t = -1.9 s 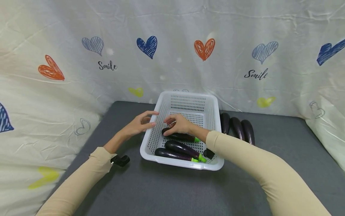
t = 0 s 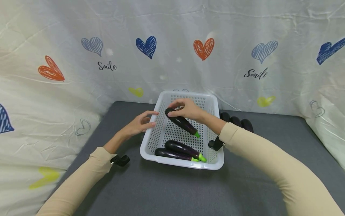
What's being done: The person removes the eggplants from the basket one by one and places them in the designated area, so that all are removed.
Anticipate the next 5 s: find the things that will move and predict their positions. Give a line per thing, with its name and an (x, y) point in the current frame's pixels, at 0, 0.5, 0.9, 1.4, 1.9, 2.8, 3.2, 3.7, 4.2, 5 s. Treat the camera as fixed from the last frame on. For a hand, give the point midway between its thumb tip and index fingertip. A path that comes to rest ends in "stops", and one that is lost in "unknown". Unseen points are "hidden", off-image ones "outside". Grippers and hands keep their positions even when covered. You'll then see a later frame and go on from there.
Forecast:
purple eggplant with green stem: (182, 122) (187, 117) (192, 108) (205, 108) (220, 107) (243, 110) (251, 117) (254, 127) (260, 133) (266, 135)
right hand: (167, 112) (176, 103) (182, 93) (197, 90) (212, 86) (238, 92) (244, 101) (248, 111) (256, 118) (267, 122)

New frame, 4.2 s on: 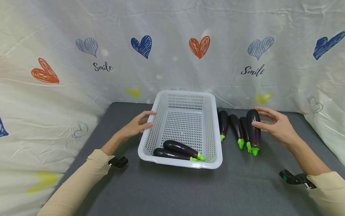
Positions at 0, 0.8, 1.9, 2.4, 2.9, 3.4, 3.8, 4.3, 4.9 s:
purple eggplant with green stem: (254, 131) (262, 132) (257, 134) (255, 134) (251, 132) stops
right hand: (254, 115) (265, 119) (258, 122) (257, 122) (265, 114) (248, 111) (232, 114) (217, 122) (199, 130)

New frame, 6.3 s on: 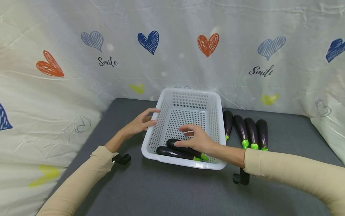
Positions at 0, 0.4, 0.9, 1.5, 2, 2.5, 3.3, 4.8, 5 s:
purple eggplant with green stem: (184, 149) (184, 149) (185, 150) (185, 148) (187, 141) (192, 137) (193, 136) (201, 125) (205, 121)
right hand: (176, 137) (174, 138) (170, 143) (169, 139) (173, 132) (181, 126) (185, 119) (199, 108) (204, 104)

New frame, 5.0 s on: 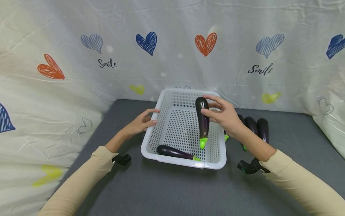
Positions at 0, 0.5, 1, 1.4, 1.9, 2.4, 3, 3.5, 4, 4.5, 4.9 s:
purple eggplant with green stem: (203, 120) (217, 115) (231, 118) (241, 122) (256, 122) (267, 127) (280, 132) (276, 134) (273, 136) (269, 135) (269, 135)
right hand: (202, 103) (216, 100) (231, 104) (244, 108) (260, 109) (271, 115) (281, 120) (278, 124) (276, 125) (285, 118) (277, 112)

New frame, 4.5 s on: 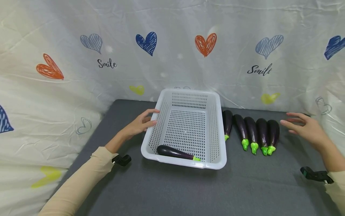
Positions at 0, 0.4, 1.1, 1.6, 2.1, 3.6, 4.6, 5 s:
right hand: (284, 118) (276, 112) (251, 113) (233, 117) (216, 122) (180, 145) (173, 144) (171, 146)

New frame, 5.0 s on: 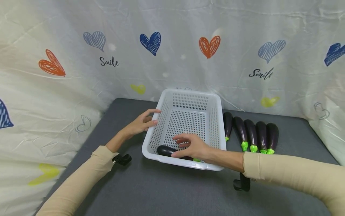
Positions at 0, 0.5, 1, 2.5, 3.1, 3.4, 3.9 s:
purple eggplant with green stem: (176, 153) (176, 153) (174, 152) (181, 140) (184, 135) (187, 134) (191, 132)
right hand: (172, 147) (168, 149) (167, 151) (174, 134) (179, 127) (183, 124) (189, 118)

